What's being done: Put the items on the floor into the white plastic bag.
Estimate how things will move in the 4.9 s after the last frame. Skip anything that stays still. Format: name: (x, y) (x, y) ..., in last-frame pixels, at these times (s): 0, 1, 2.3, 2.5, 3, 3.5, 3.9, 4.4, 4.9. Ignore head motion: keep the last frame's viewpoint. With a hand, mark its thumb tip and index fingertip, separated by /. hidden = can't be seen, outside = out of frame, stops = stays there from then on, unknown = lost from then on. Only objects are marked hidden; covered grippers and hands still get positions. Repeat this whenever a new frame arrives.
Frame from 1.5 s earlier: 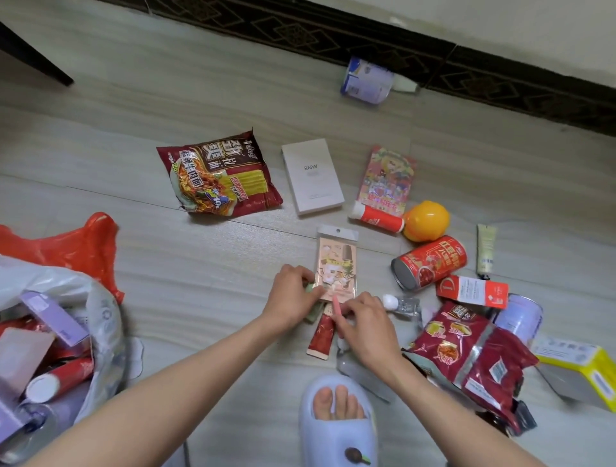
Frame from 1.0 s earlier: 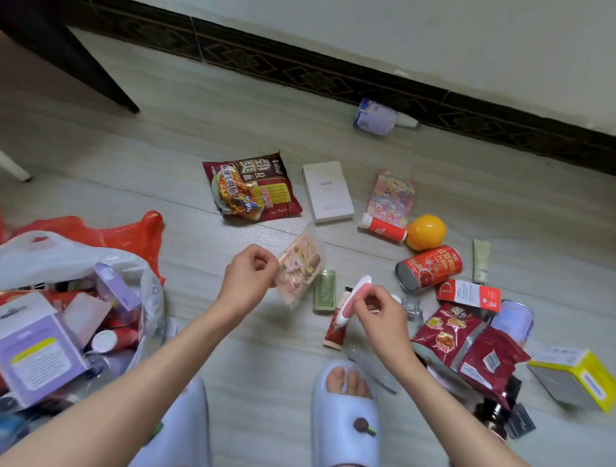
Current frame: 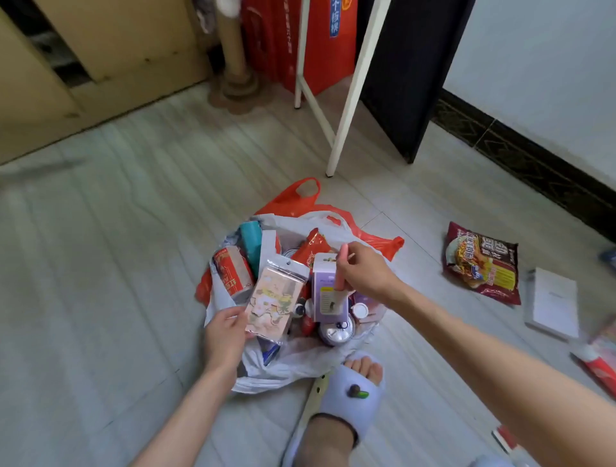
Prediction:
white plastic bag: (294, 303) (293, 309) (314, 276) (341, 269) (377, 289) (379, 298) (379, 293) stops
pink and white handheld tool: (341, 271) (292, 344) hidden hidden hidden hidden hidden hidden hidden
left hand: (242, 315)/(244, 310) (229, 307)/(221, 308) (224, 208)/(228, 204) (273, 190)/(280, 186) (358, 213)/(360, 212) (358, 281)/(345, 277) (351, 296)/(350, 312) (351, 269)/(353, 277) (386, 191)/(397, 199)
right hand: (342, 247)/(338, 263) (355, 267)/(352, 264) (437, 242)/(435, 256) (497, 260)/(501, 280) (531, 304)/(537, 321) (503, 323)/(512, 336) (493, 292)/(475, 304) (475, 244)/(462, 251) (496, 272)/(506, 279)

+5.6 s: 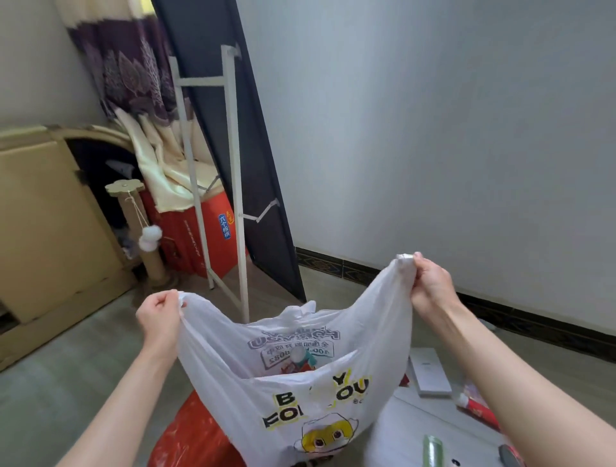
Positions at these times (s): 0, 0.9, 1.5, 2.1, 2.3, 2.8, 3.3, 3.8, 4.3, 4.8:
white plastic bag: (298, 380) (312, 394) (314, 417) stops
dark red instant noodle packet: hidden hidden outside outside outside outside outside (363, 311) (284, 367) (307, 408)
brown bottle with black cap: hidden hidden hidden outside outside outside outside (474, 357) (326, 379) (353, 392)
left hand: (179, 296)/(182, 291) (238, 311)/(241, 304) (421, 342)/(415, 286) outside outside outside (607, 447)/(608, 449) (354, 281)/(356, 283) (278, 339)/(281, 343) (301, 391)/(302, 393)
right hand: (409, 253)/(403, 257) (383, 290)/(382, 291) (506, 373)/(506, 328) outside outside outside outside (443, 337)/(457, 326) (319, 381)/(333, 364) (349, 401)/(359, 386)

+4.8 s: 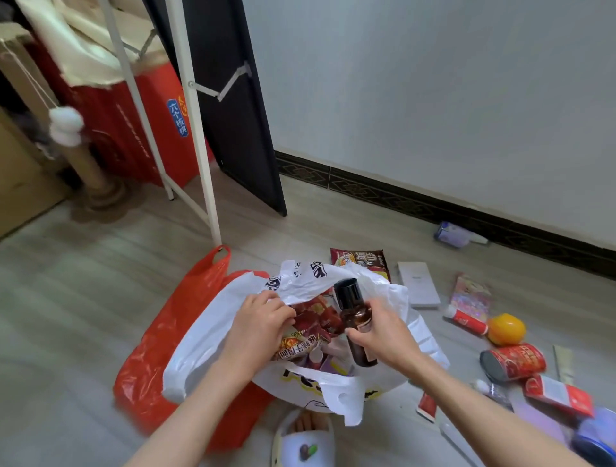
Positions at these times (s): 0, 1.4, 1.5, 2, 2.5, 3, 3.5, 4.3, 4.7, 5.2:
dark red instant noodle packet: (296, 337) (296, 368) (297, 368) (294, 356) (310, 366) stops
brown bottle with black cap: (357, 323) (351, 366) (352, 367) (350, 376) (356, 388) (360, 393) stops
clear slim plastic case: (460, 443) (460, 443) (460, 443) (460, 443) (460, 443) (460, 443) (460, 443) (460, 443) (468, 459) (503, 435)
pink spiral notebook: (539, 419) (539, 419) (539, 419) (539, 419) (539, 419) (539, 419) (539, 419) (539, 419) (539, 419) (576, 437)
left hand: (289, 319)/(290, 321) (307, 334)/(310, 335) (310, 333)/(314, 336) (296, 329)/(306, 332) (306, 323)/(314, 318) (327, 368)/(324, 334) (340, 355)/(345, 322) (521, 404)/(521, 374) outside/(469, 457) outside/(499, 442)
right hand: (346, 327)/(358, 309) (344, 369)/(349, 350) (344, 369)/(350, 349) (345, 380)/(351, 363) (358, 365)/(351, 343) (369, 345)/(356, 312) (378, 346)/(371, 305) (604, 460)/(610, 435) outside/(549, 463) outside/(611, 460)

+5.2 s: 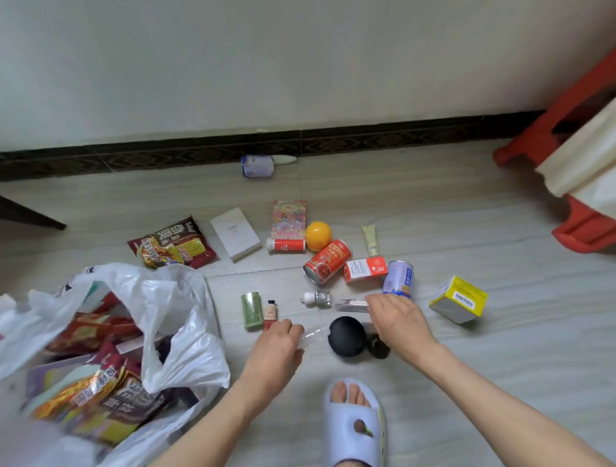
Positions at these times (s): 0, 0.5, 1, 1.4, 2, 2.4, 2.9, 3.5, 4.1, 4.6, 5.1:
clear slim plastic case: (308, 338) (99, 350) (10, 395) (76, 360) (107, 349) stops
pink spiral notebook: (358, 305) (227, 328) (116, 337) (148, 344) (186, 345) stops
black round case: (346, 336) (346, 336) (346, 336) (346, 336) (346, 336) (346, 336) (346, 336) (349, 334) (347, 336) (329, 340) (309, 312)
white tube with black tags: (384, 327) (384, 327) (384, 327) (384, 327) (384, 327) (384, 327) (384, 327) (384, 337) (388, 349) (390, 364) (383, 303)
left hand: (295, 377)/(297, 350) (76, 380)/(64, 360) outside (53, 355)/(37, 333) (116, 382)/(113, 350) (271, 357)/(274, 327) (353, 342)/(352, 307) (355, 351)/(349, 312) (352, 354)/(346, 312) (336, 357)/(327, 317) (317, 335)/(307, 286)
right hand: (380, 308)/(375, 311) (200, 303)/(224, 304) (74, 321)/(99, 324) (105, 307)/(117, 310) (164, 360)/(145, 333) (335, 304)/(325, 273) (388, 356)/(388, 331) (394, 366)/(395, 352) (396, 366)/(398, 355) (404, 398)/(406, 376) (384, 317)/(387, 317)

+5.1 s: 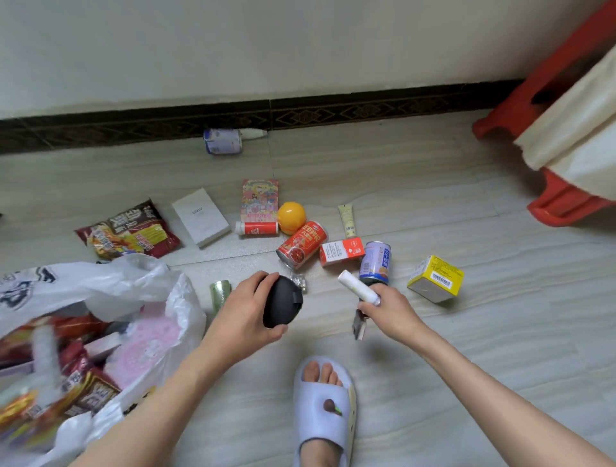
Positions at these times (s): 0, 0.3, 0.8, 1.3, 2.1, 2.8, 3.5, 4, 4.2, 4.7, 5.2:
white plastic bag: (96, 351) (96, 351) (96, 351) (96, 351) (96, 351) (96, 351) (96, 351) (96, 351) (96, 351) (96, 351) (154, 339)
black round case: (280, 301) (188, 251) outside (26, 366) (16, 372) (16, 372) (16, 372) (16, 372) (16, 372) (16, 372) hidden
white tube with black tags: (359, 288) (262, 213) (19, 290) (97, 317) (105, 323) (111, 328) stops
dark red hand cream tube: (241, 318) (241, 318) (241, 318) (241, 318) (241, 318) (241, 318) (254, 299) (116, 246) outside outside outside
red food can: (302, 245) (302, 245) (302, 245) (302, 245) (302, 245) (302, 245) (304, 246) (203, 229) (124, 290) (26, 381) (1, 416)
left hand: (287, 327)/(277, 274) (189, 293)/(166, 204) outside outside (87, 318)/(84, 265) (241, 305)/(255, 298) (232, 287)/(245, 284) (119, 227)/(129, 221) outside outside outside
right hand: (359, 303)/(362, 302) (266, 244)/(270, 248) (20, 326)/(36, 315) (88, 327)/(108, 319) (147, 259)/(146, 225) (307, 278)/(297, 243) (297, 258)/(293, 243) (176, 250)/(188, 211) (61, 310)/(82, 262) outside outside

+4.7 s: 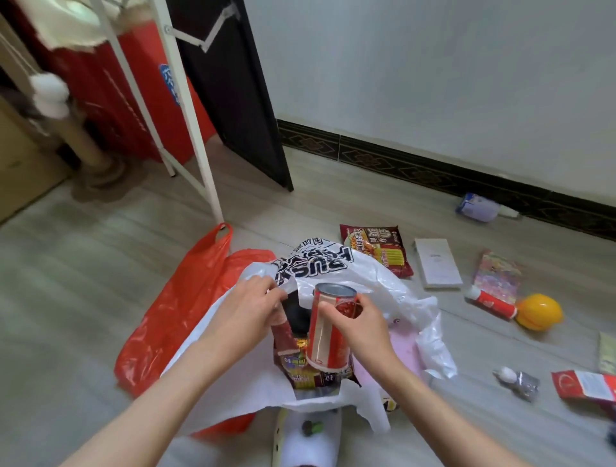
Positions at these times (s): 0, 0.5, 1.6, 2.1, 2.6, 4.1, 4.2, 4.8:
white plastic bag: (313, 337) (328, 335) (309, 334) (314, 337) (313, 329) stops
dark red hand cream tube: (283, 332) (263, 338) (263, 338) (263, 338) (263, 338) hidden hidden hidden
red food can: (331, 327) (301, 340) (257, 361) (245, 369) (253, 381) stops
small green container: hidden hidden hidden hidden hidden (465, 329) (466, 315) (307, 339)
small glass bottle with white round cap: (518, 381) (518, 381) (518, 381) (518, 381) (518, 381) (524, 360) (531, 343) (380, 328)
left hand: (270, 321)/(277, 306) (230, 279)/(240, 273) (188, 317)/(194, 317) (188, 342)/(193, 343) (238, 340)/(232, 315) (459, 357)/(474, 318) (467, 339)/(477, 298) (311, 393)/(312, 342)
right hand: (321, 304)/(332, 294) (288, 316)/(302, 308) (238, 359)/(263, 341) (251, 359)/(255, 352) (331, 352)/(338, 314) (525, 364)/(521, 346) (531, 346)/(527, 332) (370, 336)/(374, 326)

